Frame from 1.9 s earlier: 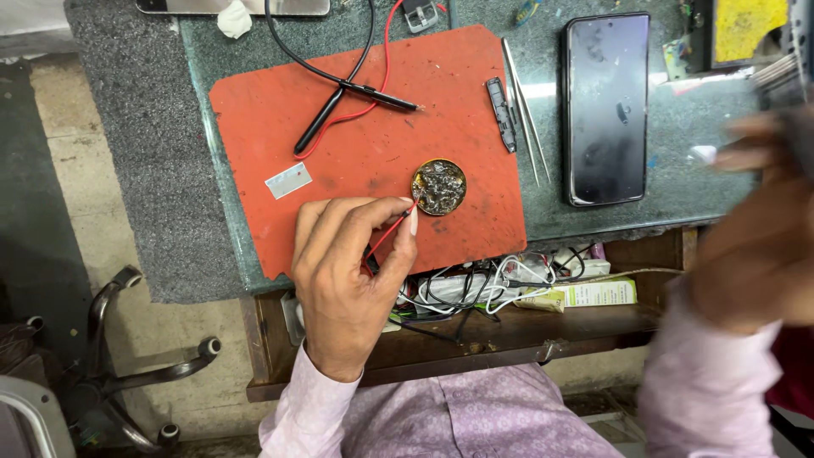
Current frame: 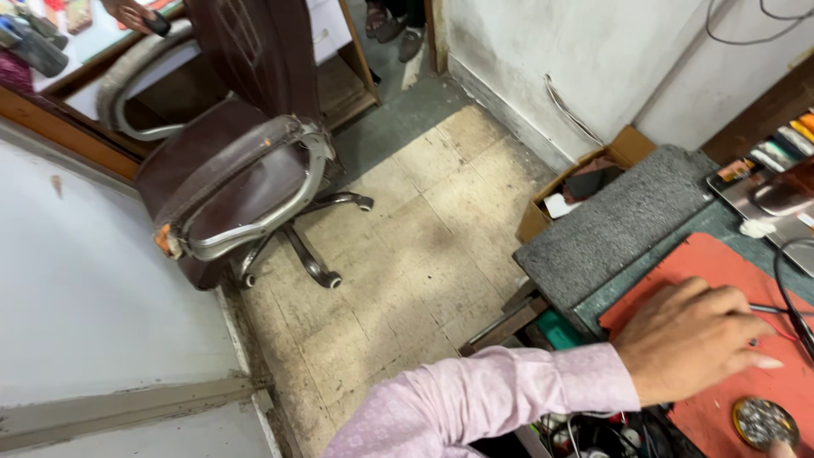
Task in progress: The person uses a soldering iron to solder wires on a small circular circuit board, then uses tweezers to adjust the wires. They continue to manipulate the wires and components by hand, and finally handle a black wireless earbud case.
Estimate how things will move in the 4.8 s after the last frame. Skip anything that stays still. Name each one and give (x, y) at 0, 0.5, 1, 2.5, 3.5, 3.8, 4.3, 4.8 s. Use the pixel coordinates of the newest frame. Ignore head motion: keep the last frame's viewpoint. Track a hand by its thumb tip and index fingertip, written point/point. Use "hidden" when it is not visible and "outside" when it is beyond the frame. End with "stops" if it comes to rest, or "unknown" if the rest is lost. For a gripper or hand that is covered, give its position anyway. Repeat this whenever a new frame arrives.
black earbud case: hidden hidden (636, 397) (728, 421) (784, 363) (790, 364) (782, 381) outside
black wireless earbud: hidden hidden hidden hidden (711, 346) (719, 344) (732, 341) (746, 338)
left hand: (764, 362)/(753, 337) (336, 107)/(357, 93) (443, 249)/(516, 215) outside (787, 390)/(780, 350) (798, 385)/(785, 364) (789, 405)/(800, 365) (773, 357)/(795, 307)

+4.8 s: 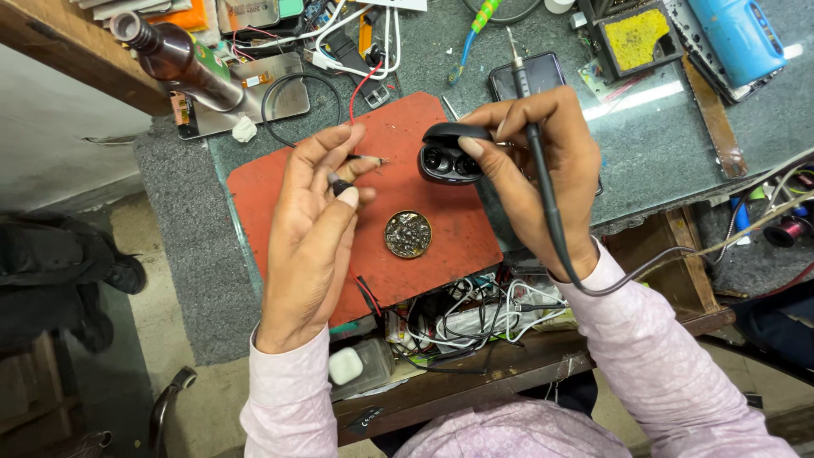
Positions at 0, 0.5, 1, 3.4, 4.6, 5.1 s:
black earbud case: (453, 153) (444, 160) (438, 168) (477, 126) stops
black soldering iron: (539, 165) (545, 176) (537, 189) hidden hidden hidden
black wireless earbud: (341, 188) (382, 163) (428, 169) hidden hidden hidden
left hand: (365, 187)/(348, 128) (389, 175)/(381, 149) (420, 185)/(416, 168) (648, 314)/(664, 299) outside unknown
right hand: (470, 141)/(508, 134) (471, 149)/(510, 138) (465, 158)/(502, 150) unknown

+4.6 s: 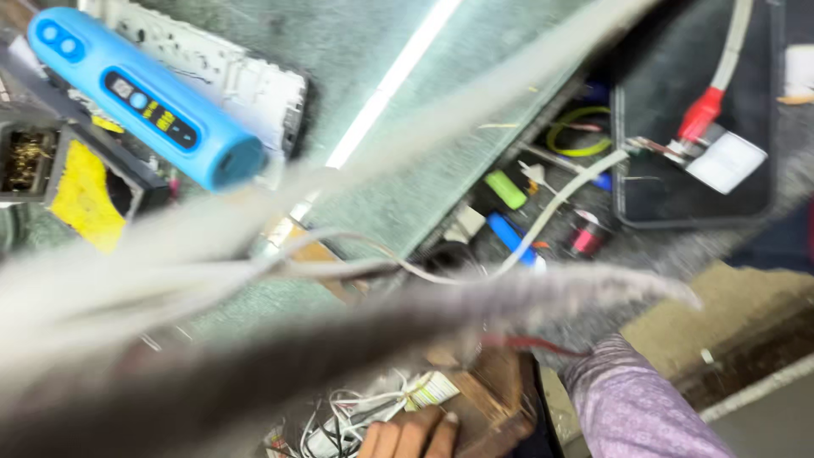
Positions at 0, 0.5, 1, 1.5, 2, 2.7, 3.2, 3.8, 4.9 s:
black earbud case: (182, 117) (182, 117) (182, 117) (182, 117) (182, 117) (127, 20) (140, 51) (117, 35) outside
right hand: (513, 270)/(510, 261) (513, 276)/(512, 266) (516, 293)/(517, 279) (520, 342)/(514, 319) outside outside outside outside outside

